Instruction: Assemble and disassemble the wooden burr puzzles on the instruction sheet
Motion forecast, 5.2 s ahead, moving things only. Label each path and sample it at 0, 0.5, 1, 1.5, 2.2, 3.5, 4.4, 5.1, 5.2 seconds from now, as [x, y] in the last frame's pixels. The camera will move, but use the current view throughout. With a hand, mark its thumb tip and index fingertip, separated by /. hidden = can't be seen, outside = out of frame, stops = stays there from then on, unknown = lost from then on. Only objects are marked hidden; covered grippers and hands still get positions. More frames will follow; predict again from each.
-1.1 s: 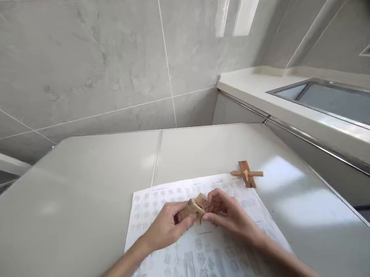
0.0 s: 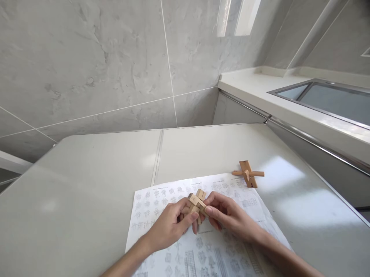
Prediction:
light wooden burr puzzle: [197, 205] [196, 204] [197, 206] [196, 207] [197, 207] [187, 193] [187, 198] [191, 213] [191, 215]
loose light wooden notched bar: hidden hidden hidden hidden hidden [198, 214] [214, 198] [205, 195] [205, 197]
left hand: [200, 211]/[199, 219] [199, 212]/[197, 228] [199, 214]/[198, 229] [200, 216]/[196, 229] [198, 215]/[189, 229] [188, 200]/[195, 204] [186, 195]/[194, 200] [189, 199]/[197, 206] [189, 199]/[195, 203]
right hand: [205, 207]/[207, 215] [204, 209]/[207, 216] [204, 210]/[207, 216] [201, 214]/[205, 221] [200, 216]/[209, 223] [200, 224]/[192, 199] [209, 199]/[212, 201] [210, 199]/[208, 196] [209, 201]/[206, 197]

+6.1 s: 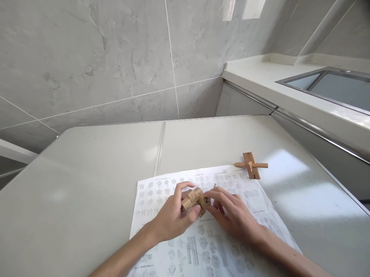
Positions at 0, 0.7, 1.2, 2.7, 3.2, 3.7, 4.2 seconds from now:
light wooden burr puzzle: [195, 201] [197, 203] [197, 204] [228, 164] stops
left hand: [199, 204]/[196, 187] [208, 223]/[203, 187] [208, 228]/[204, 189] [198, 208]/[200, 192] [169, 184]/[155, 194] [161, 178]/[150, 192] [160, 175]/[152, 188]
right hand: [209, 203]/[202, 199] [211, 202]/[203, 199] [210, 199]/[204, 193] [230, 168]/[227, 173] [233, 165]/[231, 169] [222, 176]/[232, 189] [218, 182]/[235, 190]

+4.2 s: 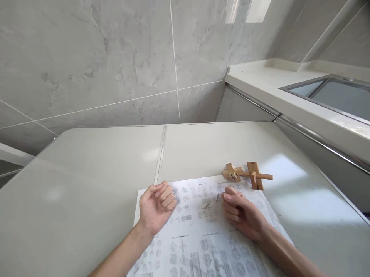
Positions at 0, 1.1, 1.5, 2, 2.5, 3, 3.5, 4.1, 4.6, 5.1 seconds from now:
brown wooden cross puzzle (main notched slat): [255, 175] [255, 175] [255, 175] [255, 175] [255, 175] [255, 175] [255, 172] [261, 161] [232, 161] [172, 190]
left hand: [163, 185]/[154, 198] [162, 190]/[152, 202] [161, 187]/[151, 201] [161, 185]/[151, 200] [161, 185]/[151, 200] [161, 184]/[151, 200] [151, 181]/[145, 198] [116, 170]/[115, 185] [121, 175]/[125, 188] unknown
right hand: [224, 195]/[240, 202] [233, 190]/[243, 198] [241, 182]/[249, 197] [249, 173]/[251, 193] [257, 170]/[251, 191] [261, 170]/[253, 189] [259, 168]/[249, 181] [260, 158]/[257, 167] [216, 172]/[214, 187] [171, 218]/[185, 223]

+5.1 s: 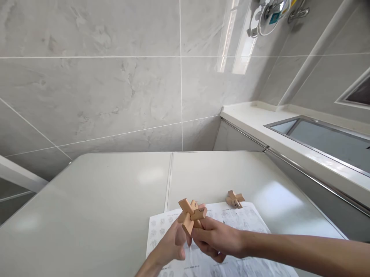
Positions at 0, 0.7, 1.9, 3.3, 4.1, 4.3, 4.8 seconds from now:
brown wooden cross puzzle (main notched slat): [191, 214] [183, 215] [182, 214] [199, 218] [194, 244] [200, 251] [214, 244]
brown slotted wooden slat: hidden hidden hidden [194, 220] [181, 248] [178, 251] [164, 252]
right hand: [191, 240]/[204, 245] [186, 235]/[191, 243] [187, 206]/[203, 213] [204, 214]/[216, 224] [203, 241]/[218, 252] [211, 250]/[227, 260] [227, 239]/[243, 253]

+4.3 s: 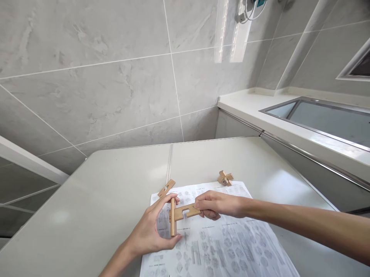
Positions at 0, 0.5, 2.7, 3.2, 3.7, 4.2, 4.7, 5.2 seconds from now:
brown wooden cross puzzle (main notched slat): [186, 212] [202, 209] [181, 201] stops
brown slotted wooden slat: [173, 217] [163, 219] [174, 193] stops
left hand: [175, 236]/[177, 198] [166, 234]/[170, 199] unknown
right hand: [192, 208]/[207, 216] [210, 204]/[223, 214] unknown

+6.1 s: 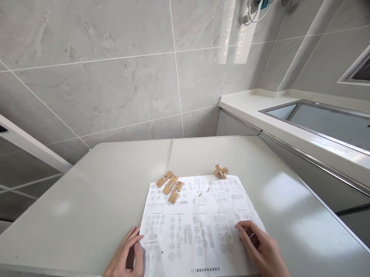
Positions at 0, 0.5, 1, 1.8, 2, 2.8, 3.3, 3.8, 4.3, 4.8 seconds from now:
light wooden burr puzzle: [221, 172] [221, 172] [221, 172] [221, 169] [222, 170] [211, 180] [210, 179] [212, 182] [214, 184] [218, 191]
left hand: [136, 243]/[141, 237] [136, 244]/[141, 237] [136, 243]/[140, 236] [203, 198]/[199, 185] [208, 178]/[213, 179] [211, 179]/[218, 181] [210, 180]/[213, 175] [218, 189]/[213, 172] [215, 185]/[212, 175] [222, 198]/[220, 181]
right hand: [237, 229]/[237, 236] [233, 227]/[233, 235] [230, 179]/[232, 181] [225, 176]/[223, 166] [225, 174]/[224, 168] [217, 183]/[216, 181] [217, 184]/[214, 186] [219, 182]/[221, 192] [219, 182]/[221, 189] [224, 201]/[224, 207]

